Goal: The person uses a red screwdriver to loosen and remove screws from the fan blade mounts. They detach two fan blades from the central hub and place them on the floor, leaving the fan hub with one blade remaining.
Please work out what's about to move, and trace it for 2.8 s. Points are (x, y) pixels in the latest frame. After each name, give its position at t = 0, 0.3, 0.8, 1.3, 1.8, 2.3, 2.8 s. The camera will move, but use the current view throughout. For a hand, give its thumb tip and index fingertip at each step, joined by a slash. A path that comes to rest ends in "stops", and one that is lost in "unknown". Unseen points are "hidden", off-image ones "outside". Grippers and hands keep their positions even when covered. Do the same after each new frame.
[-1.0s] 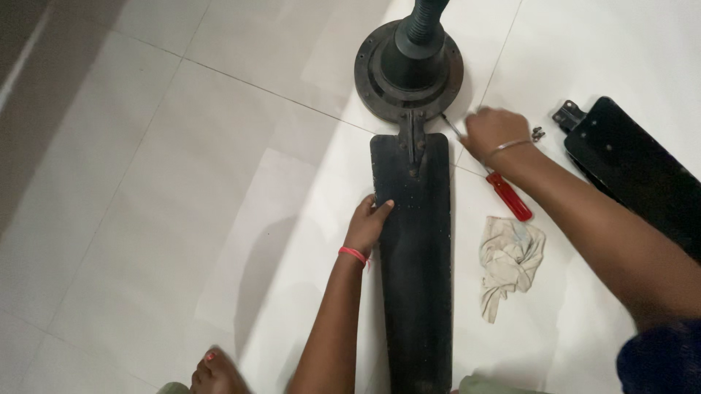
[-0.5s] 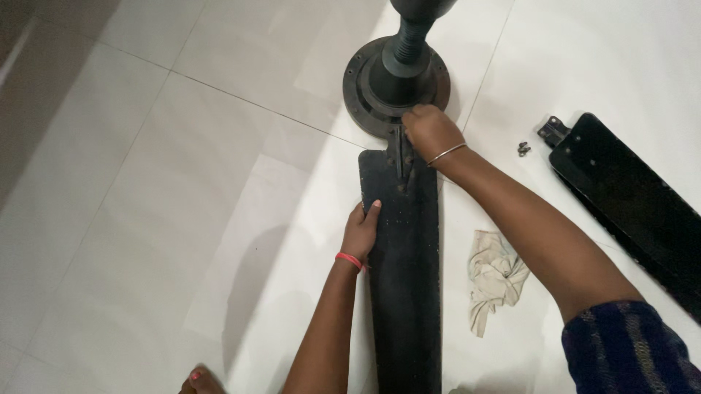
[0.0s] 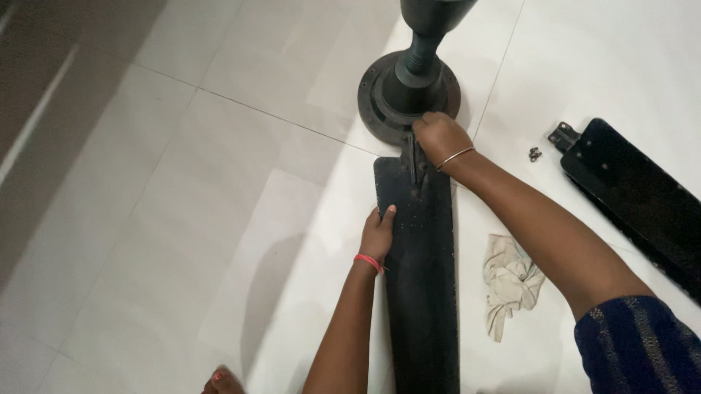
left hand: (393, 205)/(397, 205) (392, 207)/(396, 209) (393, 209)/(396, 209) (392, 209)/(396, 211) (393, 206)/(398, 216) stops

